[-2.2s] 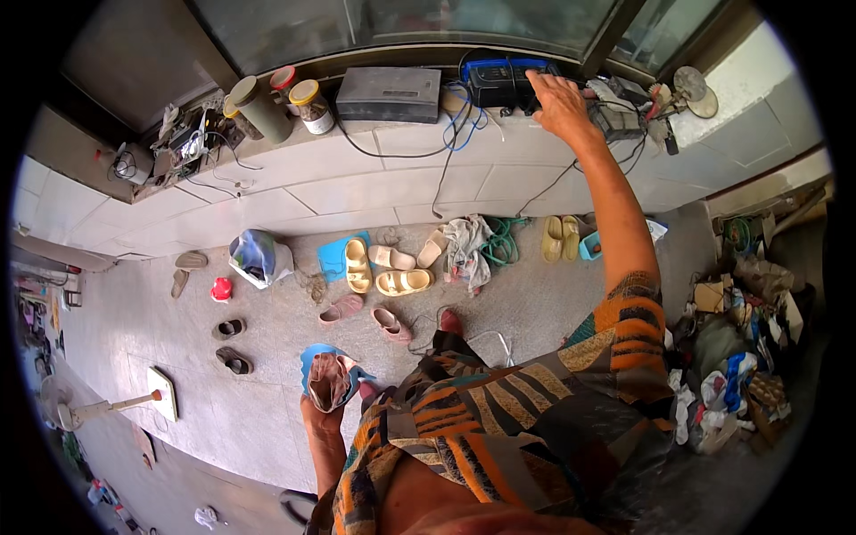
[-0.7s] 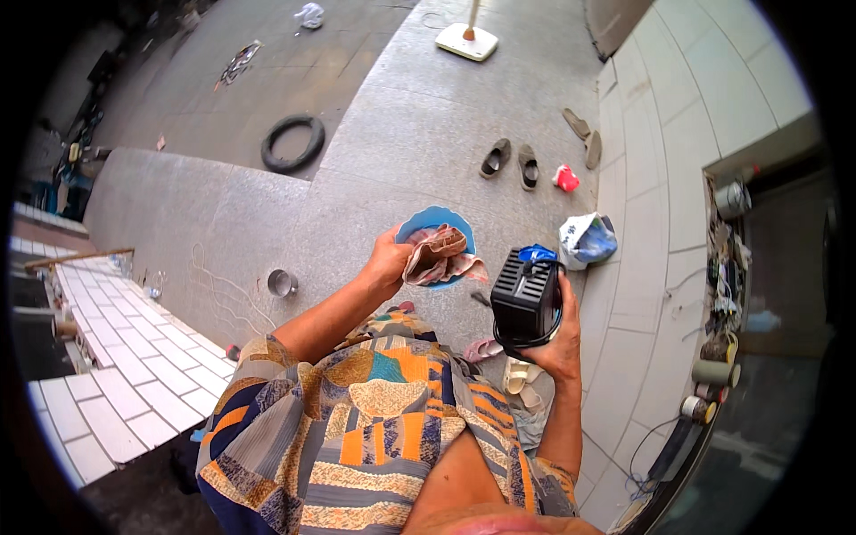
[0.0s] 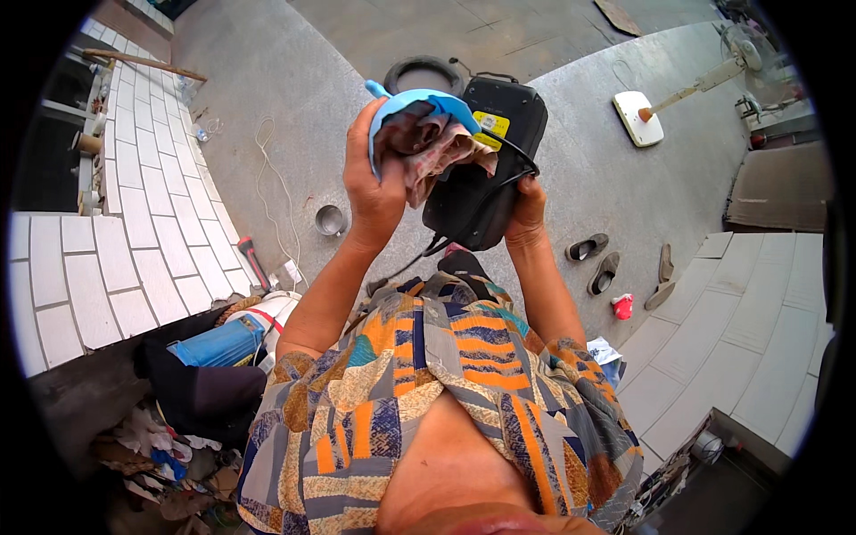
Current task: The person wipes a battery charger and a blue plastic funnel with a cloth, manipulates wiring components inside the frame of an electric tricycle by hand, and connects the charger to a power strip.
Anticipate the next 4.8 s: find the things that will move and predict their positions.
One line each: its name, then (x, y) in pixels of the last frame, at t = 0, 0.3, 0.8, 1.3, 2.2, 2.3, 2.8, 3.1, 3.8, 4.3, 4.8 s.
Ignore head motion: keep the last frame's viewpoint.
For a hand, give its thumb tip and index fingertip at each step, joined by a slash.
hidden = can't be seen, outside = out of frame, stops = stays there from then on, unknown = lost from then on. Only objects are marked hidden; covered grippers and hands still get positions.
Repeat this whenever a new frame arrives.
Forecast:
black and blue battery charger: (487, 163) (444, 86) (312, 31) (268, 7) outside outside outside outside outside outside outside
blue eggshell-shaped plastic funnel: (420, 123) (391, 85) (253, 6) (216, 28) outside outside outside outside outside outside outside
pink checkered cloth: (435, 150) (408, 109) (268, 16) (199, 48) outside outside outside outside outside outside outside
left hand: (389, 149)/(378, 105) (368, 109)/(364, 72) (241, 22)/(238, 11) (214, 18)/(227, 12) outside outside outside outside outside stops
right hand: (525, 179)/(486, 144) (475, 83)/(435, 79) (330, 7)/(307, 25) outside/(261, 17) outside outside outside outside outside outside outside

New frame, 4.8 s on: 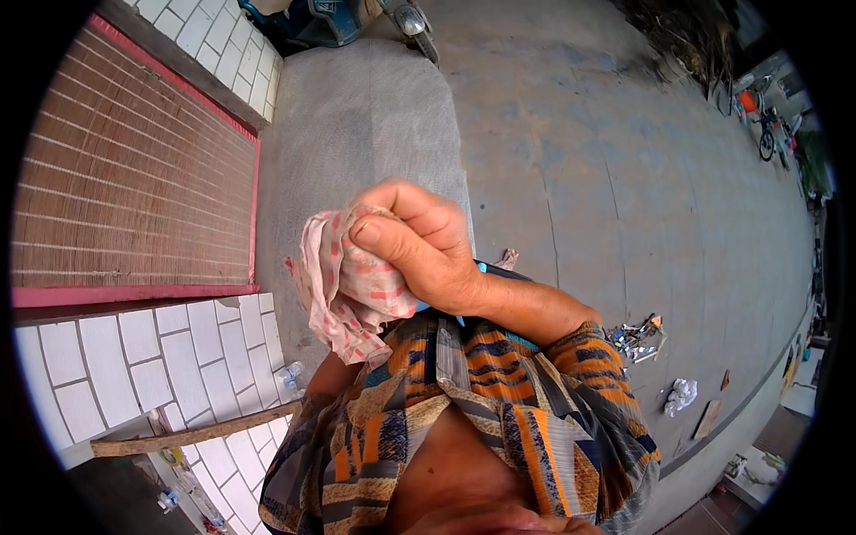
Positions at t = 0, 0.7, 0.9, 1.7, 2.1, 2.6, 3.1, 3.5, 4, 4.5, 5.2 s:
black and blue battery charger: (500, 273) (354, 43) (380, 13) outside outside outside outside outside outside outside outside
blue eggshell-shaped plastic funnel: (423, 305) (272, 55) (292, 24) outside outside outside outside outside outside outside outside
pink checkered cloth: (350, 281) (495, 105) (449, 68) outside outside outside outside outside outside outside hidden
left hand: (380, 249)/(395, 237) (288, 46)/(308, 43) (295, 17)/(316, 14) outside outside outside outside outside outside outside outside
right hand: (365, 225)/(356, 223) (523, 76)/(510, 78) (468, 39)/(438, 48) outside outside outside outside outside outside outside outside

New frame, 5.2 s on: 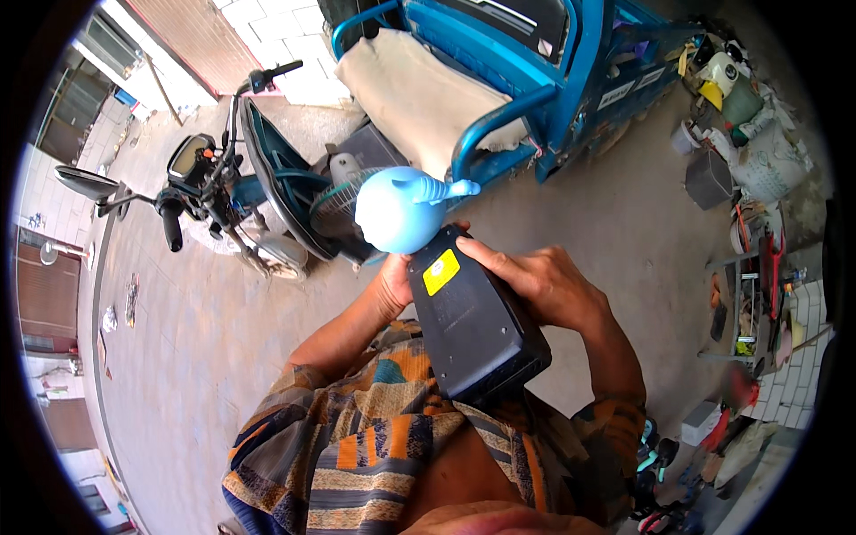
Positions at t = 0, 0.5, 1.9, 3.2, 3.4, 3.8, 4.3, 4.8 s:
black and blue battery charger: (473, 316) (500, 306) (437, 136) (451, 98) (446, 98) (441, 93) (445, 96) (451, 90)
blue eggshell-shaped plastic funnel: (400, 209) (453, 232) (381, 112) (418, 106) (415, 101) (415, 79) (428, 77) (428, 77)
pink checkered cloth: hidden hidden hidden (458, 145) (454, 144) (455, 130) (465, 115) (490, 88)
left hand: (429, 227)/(464, 226) (445, 256)/(460, 262) (373, 128)/(376, 125) (421, 115)/(427, 113) (419, 112)/(421, 114) (413, 92)/(417, 101) (440, 118)/(418, 105) (431, 108)/(436, 86)
right hand: (505, 291)/(470, 238) (499, 302)/(492, 254) (443, 159)/(444, 154) (466, 105)/(464, 109) (454, 111)/(454, 117) (459, 106)/(457, 110) (477, 91)/(473, 90) (504, 64)/(493, 62)

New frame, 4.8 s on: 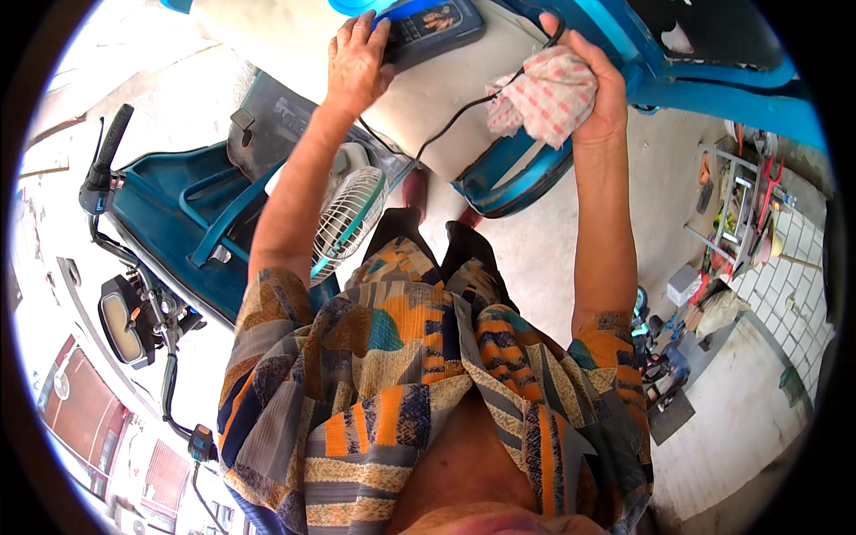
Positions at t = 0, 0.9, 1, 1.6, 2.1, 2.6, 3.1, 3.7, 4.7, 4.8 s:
black and blue battery charger: (423, 29) (460, 49) (460, 49) (460, 49) (460, 49) (460, 49) (460, 49) (460, 49) (436, 106) (430, 115)
pink checkered cloth: (546, 96) (575, 203) (561, 220) (633, 230) (636, 222) (563, 150) (564, 198) (649, 206) (663, 176) (667, 199)
left hand: (392, 69)/(392, 26) (435, 15)/(493, 30) (489, 9)/(542, 32) (566, 179)/(563, 172) (578, 230)/(576, 230) (620, 89)/(621, 100) (643, 141)/(648, 140) (605, 168)/(603, 145) (454, 135)/(396, 121) (448, 138)/(390, 130)
right hand: (579, 40)/(551, 23) (620, 165)/(599, 133) (583, 186)/(560, 149) (690, 179)/(676, 186) (686, 185)/(674, 187) (608, 126)/(601, 134) (581, 161)/(573, 173) (659, 194)/(652, 191) (710, 167)/(703, 147) (712, 182)/(707, 165)

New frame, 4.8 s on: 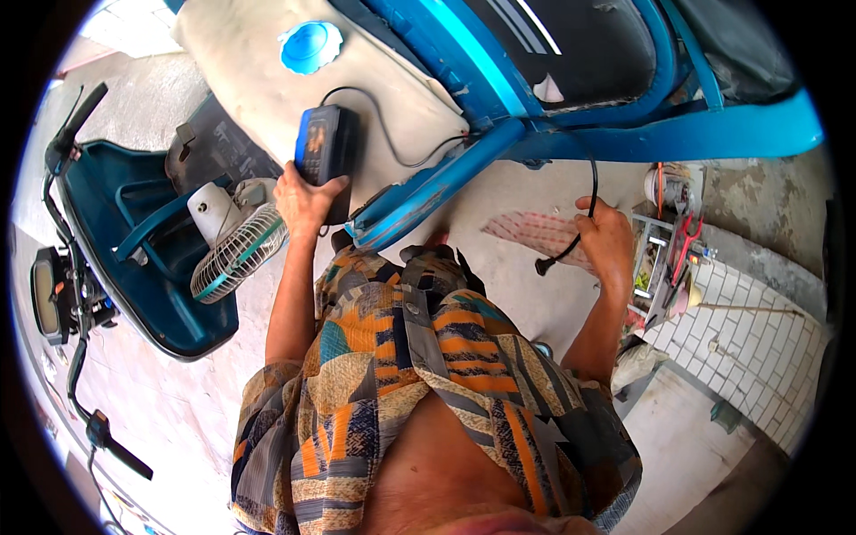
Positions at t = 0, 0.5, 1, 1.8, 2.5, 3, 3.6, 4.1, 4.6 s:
black and blue battery charger: (325, 158) (286, 178) (339, 105) (354, 91) (354, 91) (354, 91) (354, 91) hidden hidden
pink checkered cloth: (538, 237) (480, 59) (459, 63) (541, 224) (447, 286) (491, 240) (468, 231) (460, 195) (448, 163)
left hand: (340, 180)/(294, 168) (296, 190)/(276, 192) (369, 111)/(318, 119) (331, 235)/(332, 237) (412, 136)/(430, 138) (455, 70)/(452, 72) (479, 234)/(485, 226) (449, 246)/(451, 234) (405, 167)/(410, 157)
right hand: (585, 217)/(583, 203) outside outside (628, 239)/(617, 226) (462, 265)/(451, 270) (520, 212)/(511, 220) (499, 230)/(499, 227) (482, 194)/(483, 193) (448, 166)/(447, 163)

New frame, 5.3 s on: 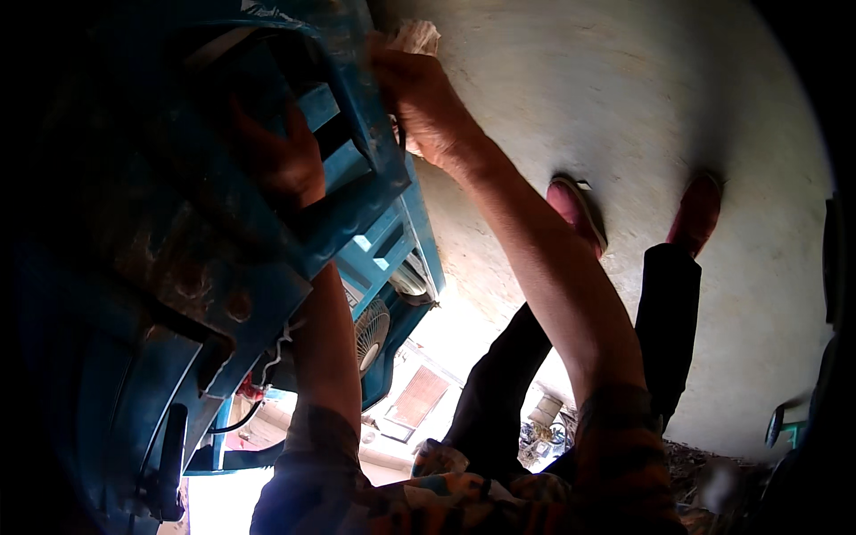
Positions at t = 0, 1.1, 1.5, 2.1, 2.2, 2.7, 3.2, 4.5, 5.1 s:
pink checkered cloth: (415, 40) (412, 1) (388, 5) (396, 17) (400, 13) outside stops
left hand: (295, 95)/(242, 85) (243, 105)/(216, 94) (236, 111)/(213, 99) (233, 114)/(213, 103) (238, 114)/(219, 104) (253, 99)/(232, 88) (254, 115)/(232, 105) (231, 126)/(214, 116) (238, 128)/(221, 117)
right hand: (360, 72)/(342, 69) (317, 70)/(305, 62) (285, 94)/(278, 54) (284, 106)/(281, 100) (280, 106)/(274, 101) (279, 118)/(255, 90) (274, 139)/(250, 114) (276, 121)/(265, 105) (273, 124)/(254, 107)

